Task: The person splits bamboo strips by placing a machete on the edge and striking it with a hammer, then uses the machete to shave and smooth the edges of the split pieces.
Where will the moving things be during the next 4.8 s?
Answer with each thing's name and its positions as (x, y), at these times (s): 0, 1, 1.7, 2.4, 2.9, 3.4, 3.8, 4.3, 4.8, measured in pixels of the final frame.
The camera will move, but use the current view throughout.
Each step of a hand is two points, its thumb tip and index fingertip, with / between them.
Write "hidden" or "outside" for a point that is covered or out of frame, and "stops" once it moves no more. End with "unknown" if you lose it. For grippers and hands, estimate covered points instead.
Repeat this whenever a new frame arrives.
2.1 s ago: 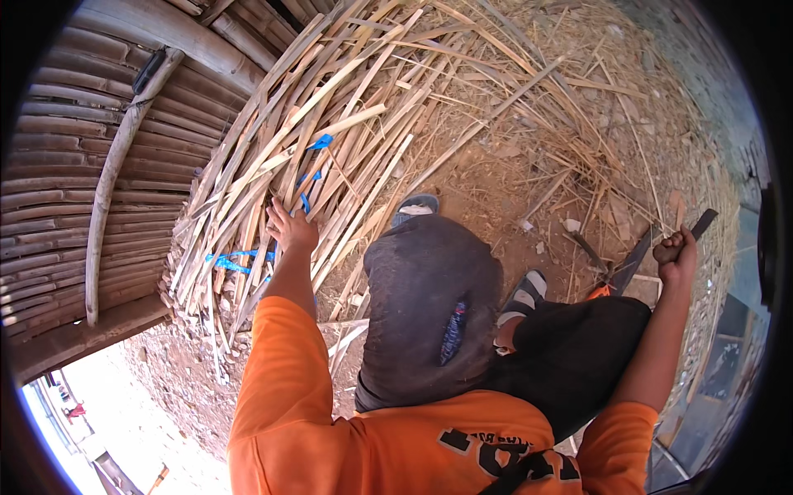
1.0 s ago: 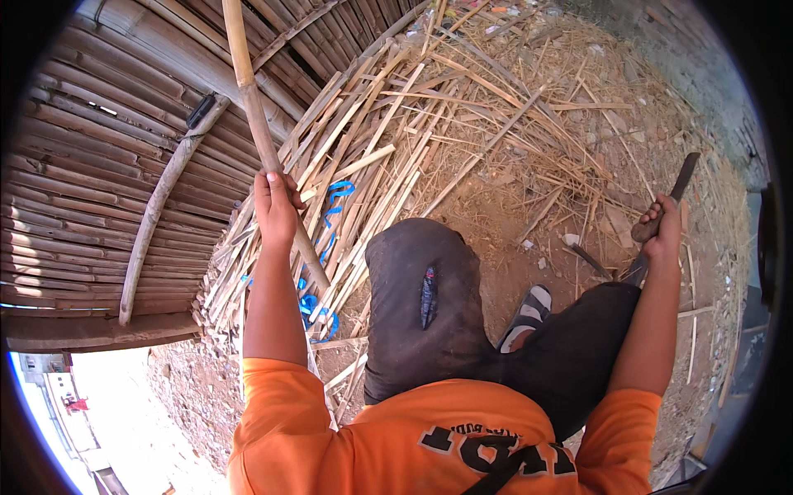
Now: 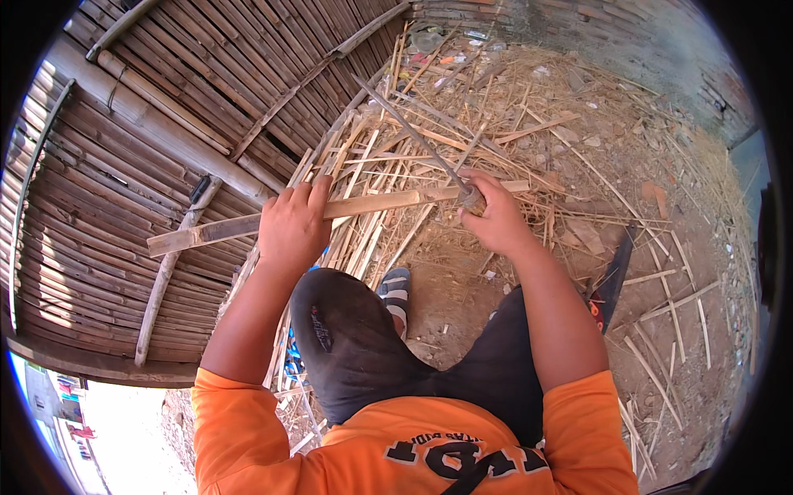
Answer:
machete with wooden handle: (429, 148) (506, 138) (531, 128) (444, 91) (422, 101) (421, 104) (416, 103) (419, 106) (391, 108)
wide bamboo strip with a dark patch: (359, 204) (393, 190) (391, 135) (432, 151) (434, 153) (434, 156) (434, 156) (434, 157) (379, 134)
left hand: (320, 215)/(325, 181) (308, 198)/(264, 213) (402, 147)/(395, 144) (431, 177)/(426, 169) (431, 181)/(427, 172) (431, 183)/(427, 174) (431, 183)/(427, 176) (431, 186)/(423, 170) (396, 287)/(373, 218)
right hand: (464, 211)/(466, 179) (507, 206)/(518, 189) (525, 199)/(535, 194) (456, 162)/(456, 165) (436, 178)/(442, 183) (434, 182)/(440, 188) (428, 181)/(435, 188) (424, 182)/(433, 190) (377, 186)/(387, 189)

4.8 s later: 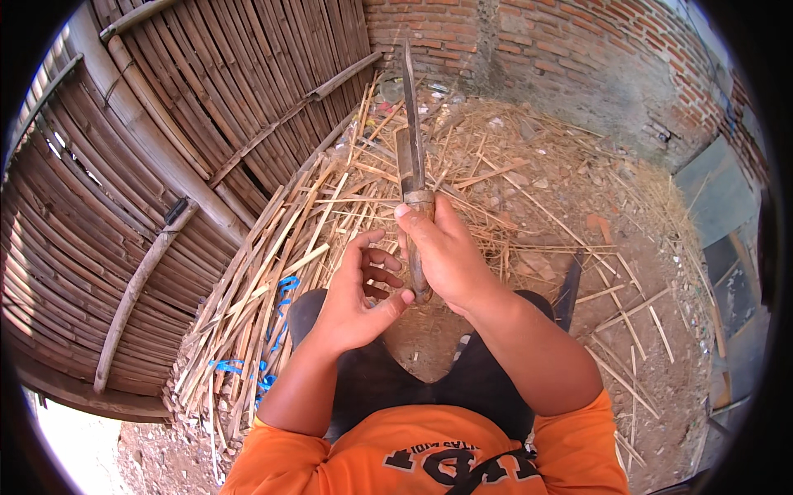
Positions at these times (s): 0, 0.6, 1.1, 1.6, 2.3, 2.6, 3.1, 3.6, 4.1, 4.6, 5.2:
machete with wooden handle: (415, 148) (389, 171) (345, 179) (330, 172) (337, 173) (336, 173) (337, 175) (300, 162) (238, 144) (264, 126) (341, 147)
wide bamboo strip with a dark patch: (404, 167) (397, 193) (379, 208) (373, 200) (380, 202) (380, 202) (381, 202) (383, 207) (349, 202) (360, 200) (411, 196)
hammer with dark handle: (513, 294) (513, 294) (513, 294) (513, 294) (513, 294) (513, 294) (513, 294) (513, 294) (513, 294) (521, 295) (547, 319)
left hand: (406, 292)/(382, 237) (389, 277)/(338, 224) (319, 279)/(300, 242) (287, 271)/(278, 238) (289, 271)/(281, 236) (277, 269)/(281, 235) (279, 274)/(283, 238) (249, 262)/(255, 228) (215, 238)/(230, 215) (241, 229)/(251, 204) (289, 241)/(281, 215)
right hand: (403, 206)/(403, 211) (363, 222)/(375, 218) (365, 207)/(372, 170) (353, 192)/(352, 186) (358, 193)/(358, 189) (361, 194)/(360, 192) (358, 194)/(358, 191) (479, 230)/(485, 214) (522, 346)/(529, 343) (506, 309)/(513, 307) (541, 320)/(538, 321)

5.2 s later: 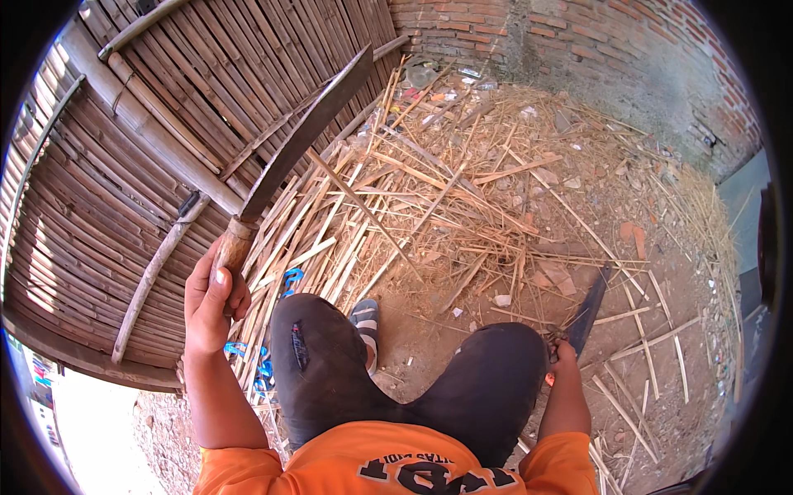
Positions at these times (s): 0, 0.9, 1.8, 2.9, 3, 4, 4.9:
machete with wooden handle: (284, 161) (308, 164) (313, 193) (317, 181) (315, 183) (313, 192) (323, 198)
wide bamboo strip with a dark patch: (365, 210) (342, 244) (342, 257) (348, 247) (345, 247) (344, 250) (351, 246)
hammer with dark handle: (554, 343) (427, 55) (396, 130) (411, 73) (387, 141) (412, 69) (397, 51)
left hand: (219, 265)/(231, 232) (259, 260)/(271, 224) (274, 271)/(282, 233) (278, 266)/(288, 236) (277, 265)/(287, 236) (277, 267)/(283, 236) (286, 274)/(294, 250)
right hand: (553, 338)/(549, 339) (504, 125)/(523, 87) (457, 177)/(481, 137) (462, 147)/(505, 155) (445, 185)/(495, 188) (475, 131)/(512, 153) (454, 125)/(496, 151)

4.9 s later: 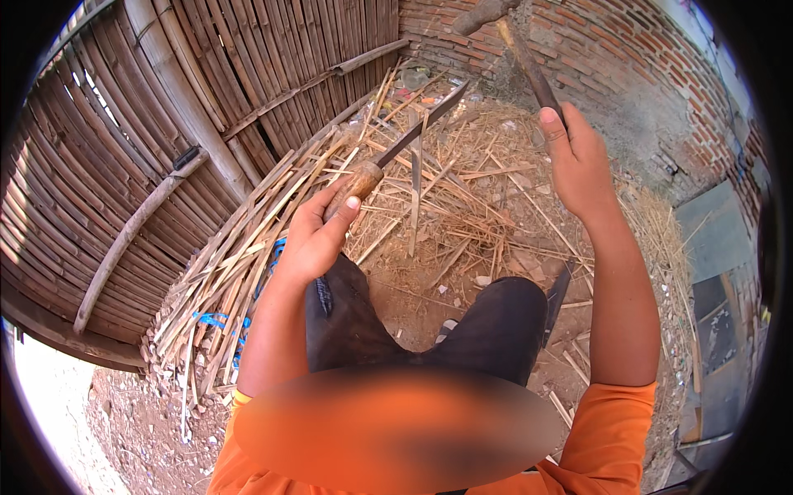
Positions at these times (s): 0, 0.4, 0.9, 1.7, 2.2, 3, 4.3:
machete with wooden handle: (399, 146) (402, 148) (401, 151) (401, 158) (398, 164) (403, 169) (391, 165)
wide bamboo strip with a dark patch: (416, 189) (415, 190) (416, 188) (416, 184) (413, 184) (414, 183) (404, 168)
hammer with dark handle: (527, 62) (527, 67) (523, 70) (479, 136) (479, 134) (472, 153) (508, 113)
right hand: (542, 109)/(548, 132) (539, 114)/(544, 133) (530, 118)/(532, 136) (494, 162)/(509, 178) (497, 161)/(509, 178) (485, 178)/(499, 192) (504, 148)/(508, 169)

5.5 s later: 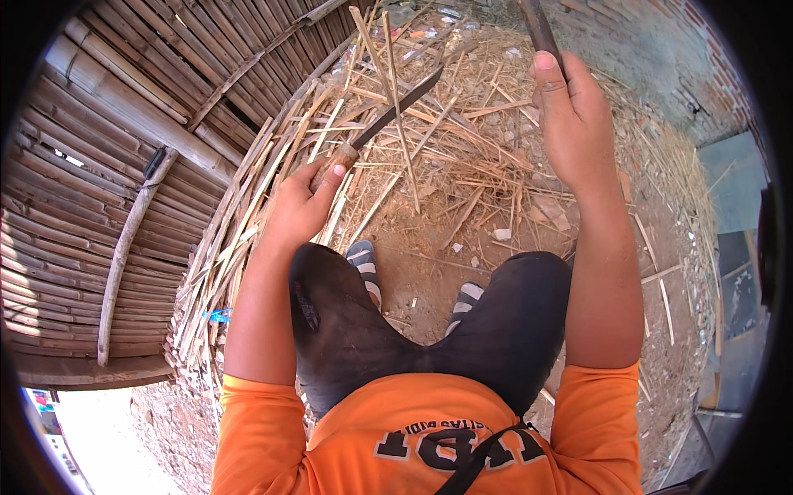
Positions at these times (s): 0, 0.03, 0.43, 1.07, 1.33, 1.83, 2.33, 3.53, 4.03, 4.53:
machete with wooden handle: (378, 125) (379, 125) (394, 147) (402, 169) (404, 154) (390, 157) (397, 144) (402, 163) stops
wide bamboo strip with a dark patch: (399, 121) (400, 121) (404, 126) (402, 131) (400, 122) (379, 127) (387, 109) (386, 121) (383, 121) (374, 123)
hammer with dark handle: (539, 27) (541, 27) (448, 138) (444, 169) (474, 112) (439, 209) (466, 114) (454, 122) (444, 139) (448, 137)
left hand: (340, 171)/(324, 167) (340, 170)/(326, 165) (361, 187)/(340, 181) (372, 198)/(354, 194) (370, 190)/(353, 189) (366, 181)/(348, 187) (373, 176)/(354, 177) (379, 193)/(363, 195) stops
right hand: (529, 61)/(532, 91) (534, 57)/(534, 86) (463, 163)/(475, 178) (457, 186)/(470, 196) (482, 144)/(487, 160) (449, 217)/(465, 224) (471, 138)/(477, 153) (457, 146)/(467, 161) (452, 157)/(459, 171) (452, 156)/(460, 170)

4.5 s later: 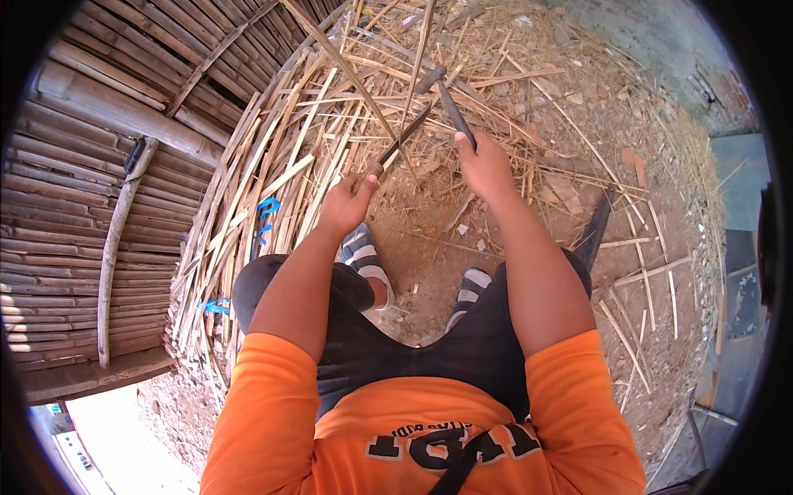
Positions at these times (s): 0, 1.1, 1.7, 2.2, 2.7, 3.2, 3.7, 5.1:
machete with wooden handle: (396, 145) (407, 144) (409, 150) (450, 161) (431, 171) (421, 169) (418, 172) (405, 149)
wide bamboo strip with a dark patch: (367, 97) (383, 96) (380, 81) (482, 77) (398, 77) (357, 101) (353, 102) (348, 104)
hammer with dark handle: (454, 113) (502, 119) (549, 210) stops
left hand: (373, 179)/(359, 181) (385, 179)/(367, 180) (406, 181)/(406, 192) (433, 181)/(416, 161) (382, 54)/(362, 31) (371, 54)/(355, 39) (317, 45)/(345, 53) (300, 35)/(306, 34)
right hand: (459, 135)/(467, 150) (499, 138)/(498, 155) (427, 181)/(433, 194) (437, 177)/(430, 194) (448, 200)/(460, 203) (434, 192)/(450, 200) (430, 198)/(450, 197) (424, 184)/(437, 184)

